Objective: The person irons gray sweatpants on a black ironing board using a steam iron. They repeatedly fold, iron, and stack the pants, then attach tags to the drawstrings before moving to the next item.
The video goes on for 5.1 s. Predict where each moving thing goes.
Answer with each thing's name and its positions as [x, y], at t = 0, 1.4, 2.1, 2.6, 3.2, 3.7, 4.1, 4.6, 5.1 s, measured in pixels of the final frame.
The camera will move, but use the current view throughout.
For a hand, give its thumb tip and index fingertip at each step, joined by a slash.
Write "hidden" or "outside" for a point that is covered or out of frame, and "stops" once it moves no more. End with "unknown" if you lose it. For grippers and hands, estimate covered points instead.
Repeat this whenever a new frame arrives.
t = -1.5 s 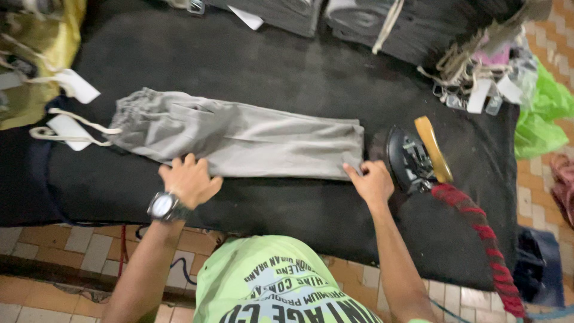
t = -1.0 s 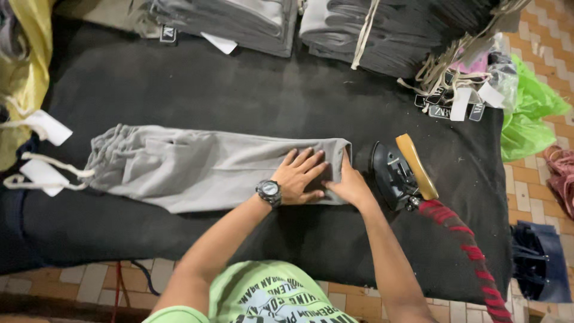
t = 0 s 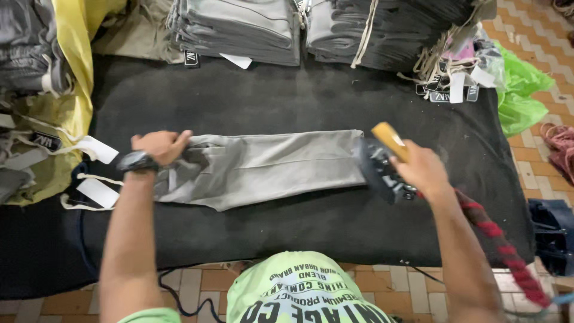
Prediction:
gray sweatpants: [256, 168] [240, 149] [267, 154] [255, 179] [263, 188] [261, 183] [258, 182] [246, 147] [248, 164]
steam iron with wooden handle: [387, 166] [371, 132] [262, 195] [275, 151] [238, 158] [184, 157] [180, 160] [204, 194] [294, 174]
left hand: [190, 135]/[181, 145] [229, 196]/[218, 192] [220, 194]/[213, 192] [209, 163]/[201, 159] [171, 142]/[163, 146] [158, 186]/[150, 184] [144, 195]/[142, 192] [152, 206]/[145, 210] [229, 208]/[228, 209]
right hand: [394, 158]/[402, 148] [379, 120]/[389, 109] [280, 181]/[267, 170] [283, 141]/[289, 130] [256, 155]/[257, 146] [197, 149]/[201, 138] [195, 153]/[200, 140] [221, 182]/[209, 171] [309, 169]/[307, 158]

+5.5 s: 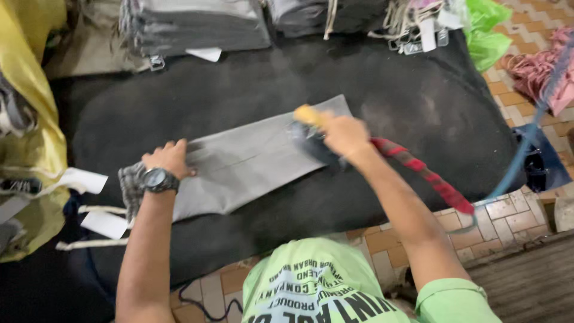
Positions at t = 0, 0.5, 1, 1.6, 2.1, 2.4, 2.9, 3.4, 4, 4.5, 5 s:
gray sweatpants: [242, 164] [237, 169] [198, 157] [245, 174] [234, 171] [232, 172] [260, 167] [256, 170] [257, 187] [235, 156] [232, 170]
steam iron with wooden handle: [318, 136] [400, 120] [416, 121] [416, 121] [416, 121] [416, 121] [416, 119] [376, 127] [205, 170] [362, 116] [256, 187]
left hand: [192, 170]/[183, 144] [180, 180]/[167, 156] [65, 190]/[77, 189] [207, 221]/[191, 209] [299, 168]/[290, 148] [308, 187]/[299, 141] [258, 154]/[249, 136] [145, 186]/[137, 193] [141, 193]/[118, 196] [141, 208]/[128, 218] [146, 212]/[134, 223]
right hand: [326, 129]/[328, 119] [395, 108]/[414, 90] [355, 120]/[344, 116] [359, 158]/[358, 148] [331, 148]/[342, 114] [336, 163]/[345, 108] [422, 122]/[437, 103] [386, 120]/[394, 112] [221, 159]/[217, 149] [371, 112]/[377, 102] [283, 165]/[280, 155]

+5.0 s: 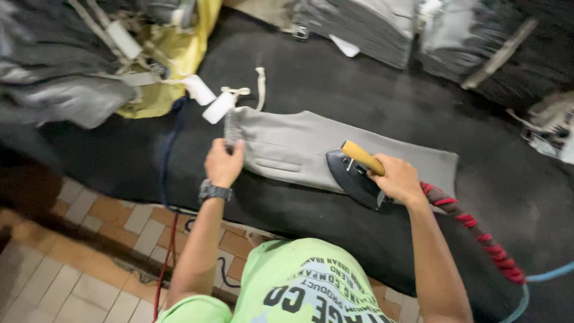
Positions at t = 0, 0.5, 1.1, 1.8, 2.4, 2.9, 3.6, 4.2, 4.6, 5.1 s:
gray sweatpants: [318, 151] [336, 166] [319, 150] [328, 157] [317, 139] [297, 150] [297, 152] [398, 175] [345, 148] outside
steam iron with wooden handle: [357, 175] [266, 131] [397, 171] [512, 207] stops
left hand: [237, 142]/[222, 145] [227, 145]/[217, 144] [214, 139]/[202, 142] [286, 162]/[267, 142] [315, 131]/[299, 156] [271, 166]/[249, 148] [300, 191]/[281, 165] [369, 204]/[393, 191] [301, 133]/[296, 128] outside
right hand: [369, 173]/[371, 162] [278, 127]/[274, 111] [407, 176]/[410, 165] [439, 205]/[456, 208] [342, 187]/[369, 169] [324, 175]/[338, 151] [343, 194]/[340, 183] [395, 158]/[377, 154] [401, 179]/[414, 175] [438, 32]/[457, 23]

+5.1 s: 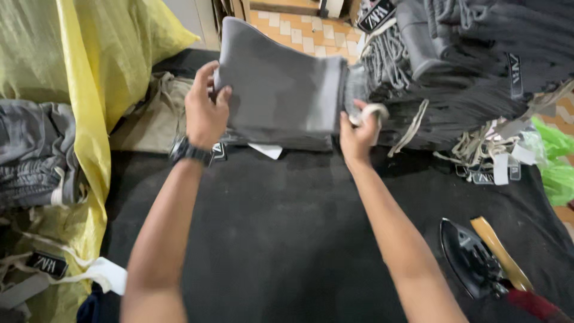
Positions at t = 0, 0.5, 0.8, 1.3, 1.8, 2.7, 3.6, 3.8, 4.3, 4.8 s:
gray sweatpants: [285, 90] [273, 96] stops
gray sweatpants: [36, 148] [36, 148] [36, 144] [11, 177] outside [313, 282] [301, 312] [280, 289] outside [294, 292]
left hand: [226, 92]/[216, 69] [166, 140]/[139, 131] [88, 173]/[53, 169] [78, 209]/[60, 200] outside/[336, 289] [204, 258]/[149, 266] [226, 322]/outside [234, 321]/[227, 322] outside outside
right hand: [344, 116]/[356, 106] [314, 207]/[326, 184] [321, 248]/[331, 230] [326, 275]/[335, 260] outside/[332, 295] [484, 237]/[485, 225] [430, 253]/[434, 244] [402, 260]/[412, 245] [466, 253]/[480, 243] [411, 237]/[424, 233]

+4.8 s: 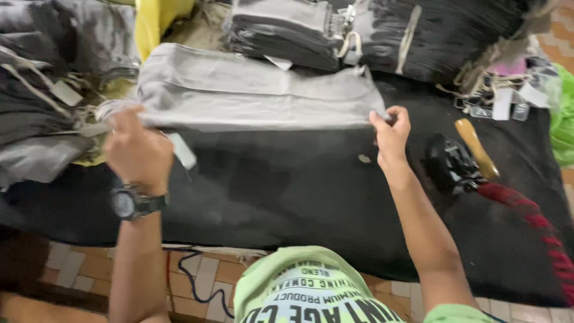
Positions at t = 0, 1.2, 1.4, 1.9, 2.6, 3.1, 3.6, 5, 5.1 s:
gray sweatpants: [251, 94] [271, 152] [274, 153] [288, 150] [279, 149] [263, 149] [270, 141] [257, 167] [284, 138]
steam iron with wooden handle: [457, 160] [457, 160] [457, 160] [458, 157] [357, 130] [308, 125] [382, 144] [271, 159] [259, 164]
left hand: [150, 136]/[144, 120] [403, 171]/[397, 129] [403, 171]/[401, 128] [208, 112]/[187, 123] [180, 115]/[172, 120] [177, 131]/[155, 121] [252, 176]/[248, 176] [194, 135]/[182, 131] [189, 127]/[178, 128]
right hand: [374, 118]/[386, 117] [392, 156]/[404, 122] [406, 143]/[418, 124] [466, 153]/[471, 160] [362, 123]/[367, 114] [316, 116]/[317, 108] [395, 146]/[395, 136] [292, 152]/[287, 139] [279, 157]/[274, 143]

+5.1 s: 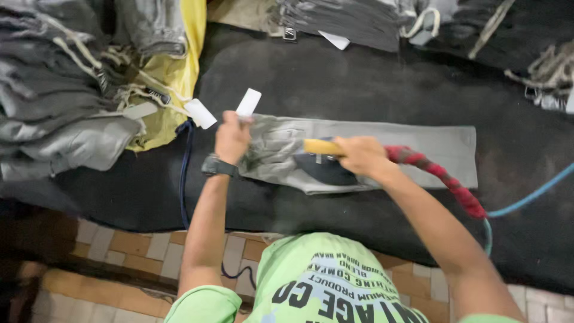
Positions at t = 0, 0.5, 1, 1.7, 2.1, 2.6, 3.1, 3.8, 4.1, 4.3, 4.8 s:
gray sweatpants: [345, 135] [354, 152] [320, 152] [339, 146] [318, 89] [326, 145] [335, 152] [332, 148] [339, 146] [343, 156] [327, 153]
steam iron with wooden handle: [327, 163] [271, 145] [488, 145] outside outside outside outside outside [570, 145] [542, 169] [443, 153]
left hand: [247, 117]/[234, 118] [232, 157]/[213, 142] [220, 150]/[201, 134] [263, 134]/[272, 116] [216, 112]/[211, 119] [310, 178]/[302, 166] [337, 167]/[337, 164] [408, 170]/[408, 135] [395, 156]/[399, 131] [337, 120]/[329, 118] [307, 116]/[300, 116]
right hand: [343, 155]/[338, 141] [269, 144]/[275, 130] [476, 142]/[498, 138] [442, 132]/[440, 106] [511, 140]/[498, 124] [454, 162]/[463, 157] [427, 167]/[464, 125] [446, 177]/[477, 128] [511, 141]/[546, 130] [544, 177]/[558, 172] [438, 150]/[430, 136]

